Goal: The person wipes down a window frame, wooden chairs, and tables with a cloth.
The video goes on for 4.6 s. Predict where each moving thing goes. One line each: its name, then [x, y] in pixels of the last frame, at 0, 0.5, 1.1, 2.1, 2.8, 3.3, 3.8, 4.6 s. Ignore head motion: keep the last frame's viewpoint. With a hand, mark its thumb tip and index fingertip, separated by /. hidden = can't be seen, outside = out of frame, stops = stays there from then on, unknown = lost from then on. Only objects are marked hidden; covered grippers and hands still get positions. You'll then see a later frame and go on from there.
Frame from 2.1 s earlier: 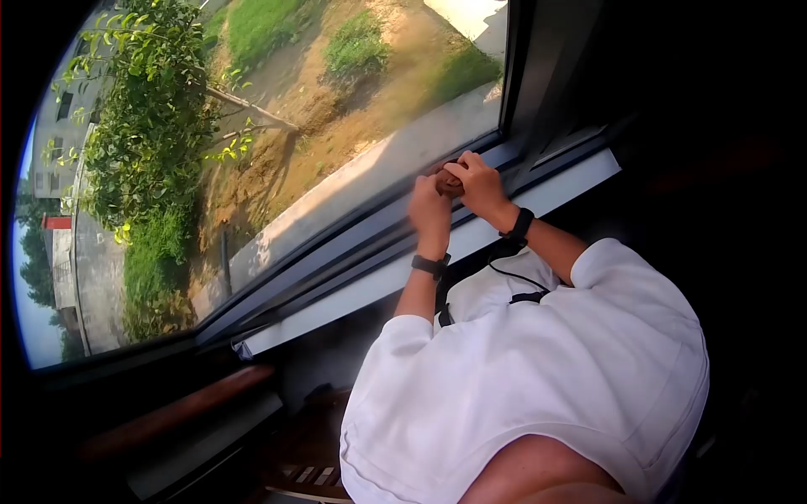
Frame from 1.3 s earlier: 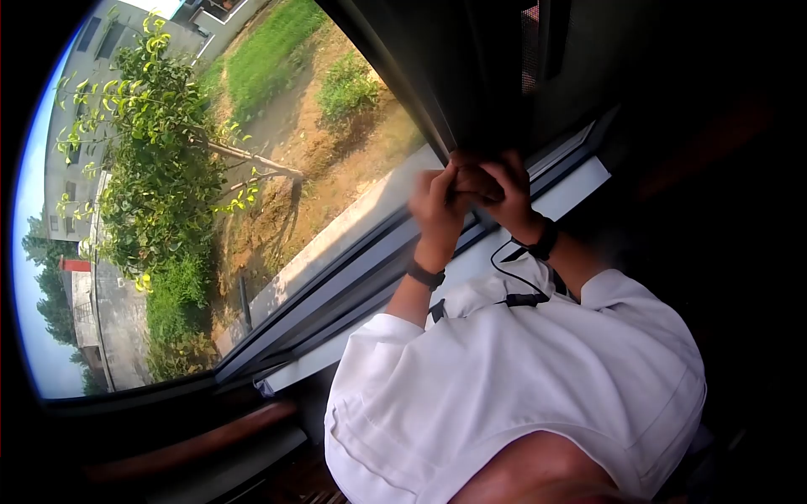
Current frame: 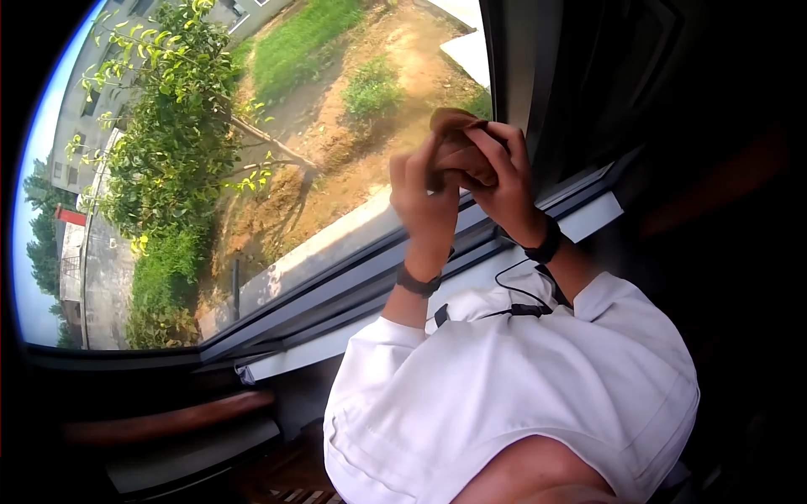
brown cloth: [459, 149] [479, 121] [399, 123] [380, 76] [359, 219] [392, 268] [414, 260] [487, 281]
left hand: [442, 169]/[432, 132] [456, 129]/[462, 94] [390, 135]/[368, 97] [370, 94]/[339, 52] [360, 231]/[338, 214] [391, 275]/[381, 264] [416, 268]/[402, 259] [490, 282]/[480, 284]
right hand: [463, 167]/[465, 127] [466, 131]/[477, 113] [396, 124]/[396, 98] [374, 82]/[376, 42] [366, 226]/[353, 208] [394, 270]/[383, 261] [420, 259]/[406, 252] [492, 278]/[475, 278]

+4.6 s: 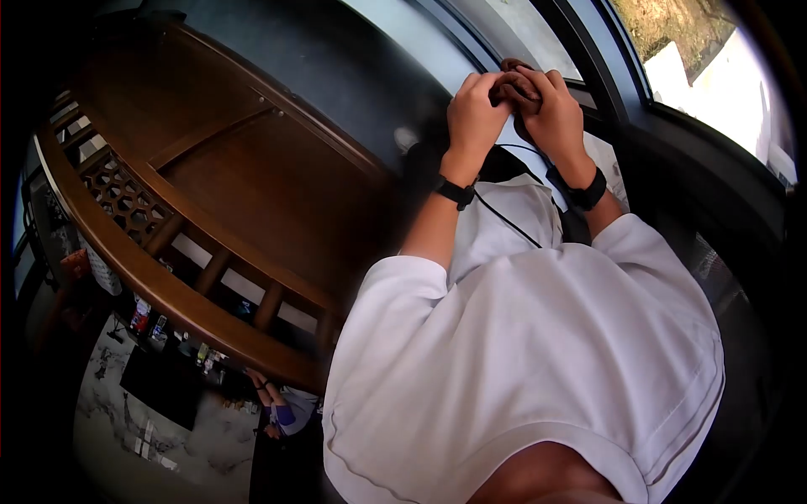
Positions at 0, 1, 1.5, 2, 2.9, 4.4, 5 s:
brown cloth: [516, 88] [417, 410] [385, 421] [373, 414] [115, 205] hidden hidden
left hand: [513, 94]/[505, 78] [421, 404]/[406, 401] [398, 423]/[382, 415] [393, 414]/[371, 411] [128, 218]/[112, 220] unknown
right hand: [522, 97]/[519, 70] [418, 405]/[403, 413] [389, 421]/[377, 419] [383, 408]/[370, 408] [131, 203]/[97, 198] unknown

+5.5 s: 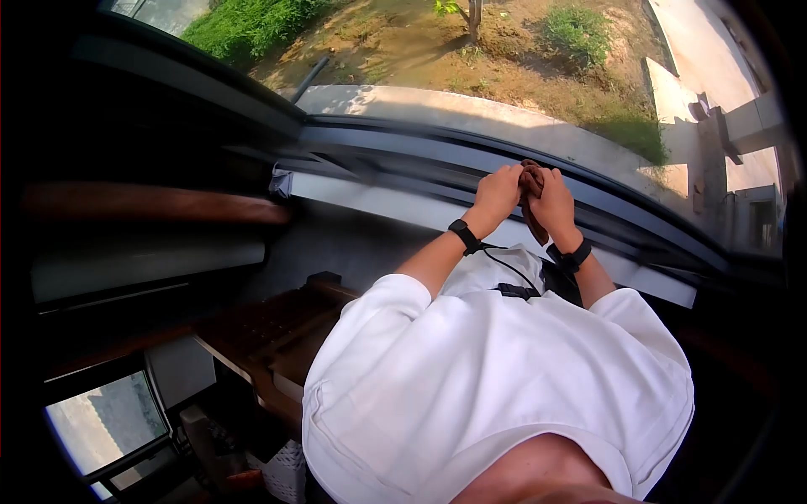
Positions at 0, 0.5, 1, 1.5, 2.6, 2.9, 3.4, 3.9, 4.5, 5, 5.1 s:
brown cloth: [531, 183] [452, 135] [379, 95] [269, 84] [301, 134] [298, 131] [302, 133] [371, 143] [340, 146] [272, 142] [233, 136]
left hand: [521, 186]/[519, 175] [444, 153]/[433, 109] [371, 109]/[355, 80] [275, 87]/[250, 69] [309, 138]/[303, 131] [305, 134]/[300, 126] [306, 133]/[307, 129] [363, 144]/[365, 135] [340, 149]/[338, 138] [280, 148]/[262, 131] [239, 142]/[217, 127]
right hand: [531, 190]/[534, 172] [455, 149]/[462, 116] [390, 106]/[383, 82] [278, 91]/[259, 62] [299, 137]/[295, 124] [290, 137]/[290, 125] [298, 136]/[292, 128] [374, 143]/[365, 124] [346, 147]/[333, 127] [281, 148]/[261, 124] [246, 140]/[223, 120]

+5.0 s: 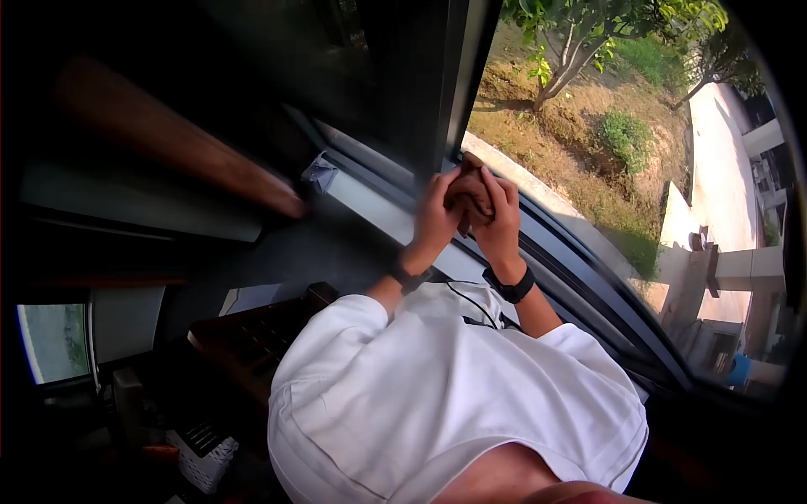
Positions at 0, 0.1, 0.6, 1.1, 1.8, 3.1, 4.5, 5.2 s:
brown cloth: [469, 192] [449, 161] [409, 158] [405, 152] [410, 142] [408, 150] [175, 78] [188, 61]
left hand: [461, 197]/[460, 167] [440, 169]/[436, 133] [409, 159]/[402, 139] [405, 151]/[397, 125] [408, 148]/[407, 111] [403, 144]/[402, 119] [178, 83]/[165, 73] [188, 70]/[180, 59]
right hand: [475, 204]/[483, 169] [456, 176]/[465, 139] [411, 167]/[417, 135] [418, 164]/[416, 127] [415, 158]/[418, 114] [419, 159]/[417, 121] [185, 81]/[174, 63] [191, 65]/[184, 48]

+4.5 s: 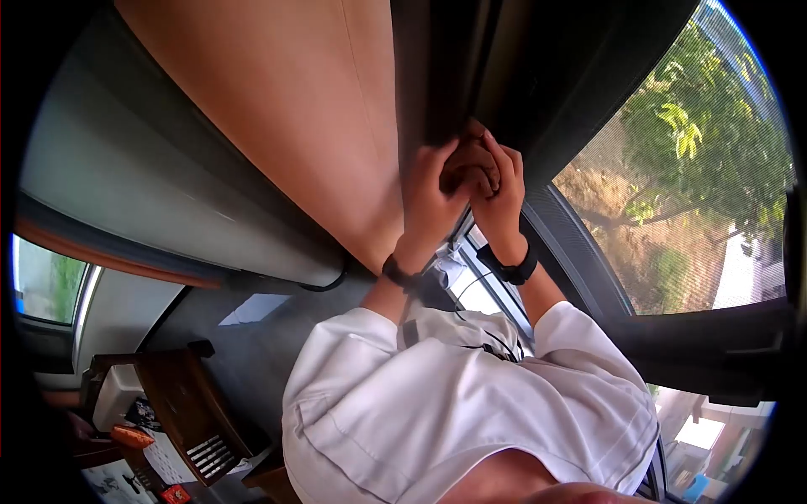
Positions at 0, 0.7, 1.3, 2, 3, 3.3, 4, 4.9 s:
brown cloth: [469, 164] [489, 141] [484, 168] [480, 142] [438, 251] [429, 317] [346, 430] [318, 464]
left hand: [469, 176]/[457, 138] [479, 153]/[476, 123] [477, 172]/[477, 144] [466, 154]/[468, 123] [433, 250]/[435, 245] [424, 316]/[429, 311] [343, 426]/[350, 427] [315, 460]/[319, 459]
right hand: [474, 177]/[486, 136] [481, 145]/[497, 112] [466, 173]/[487, 143] [467, 158]/[488, 119] [436, 248]/[444, 242] [423, 322]/[443, 319] [341, 430]/[354, 441] [310, 460]/[319, 470]

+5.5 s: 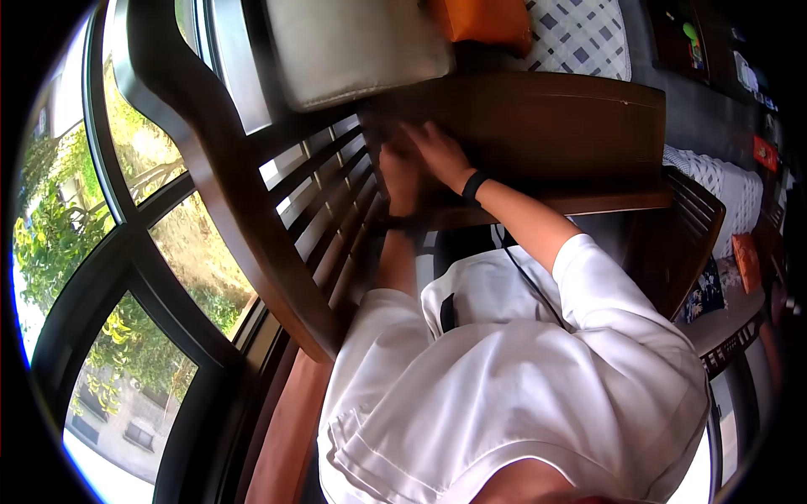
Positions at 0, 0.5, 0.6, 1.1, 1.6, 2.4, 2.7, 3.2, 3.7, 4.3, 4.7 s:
brown cloth: [403, 142] [435, 103] [455, 106] [435, 138] [508, 89] [652, 143] [626, 139] [656, 135] [626, 160] [553, 134] [600, 134]
left hand: [407, 139]/[401, 144] [428, 102]/[420, 104] [449, 104]/[442, 105] [439, 139]/[432, 141] [507, 86]/[498, 90] [645, 144]/[643, 141] [621, 141]/[616, 141] [653, 129]/[645, 128] [620, 165]/[615, 161] [552, 136]/[544, 140] [593, 135]/[591, 133]
right hand: [419, 148]/[403, 125] [437, 100]/[439, 99] [467, 107]/[463, 97] [446, 143]/[443, 132] [521, 89]/[516, 78] [656, 153]/[659, 140] [635, 151]/[636, 133] [661, 142]/[664, 131] [636, 163]/[637, 158] [562, 142]/[564, 136] [608, 146]/[611, 133]

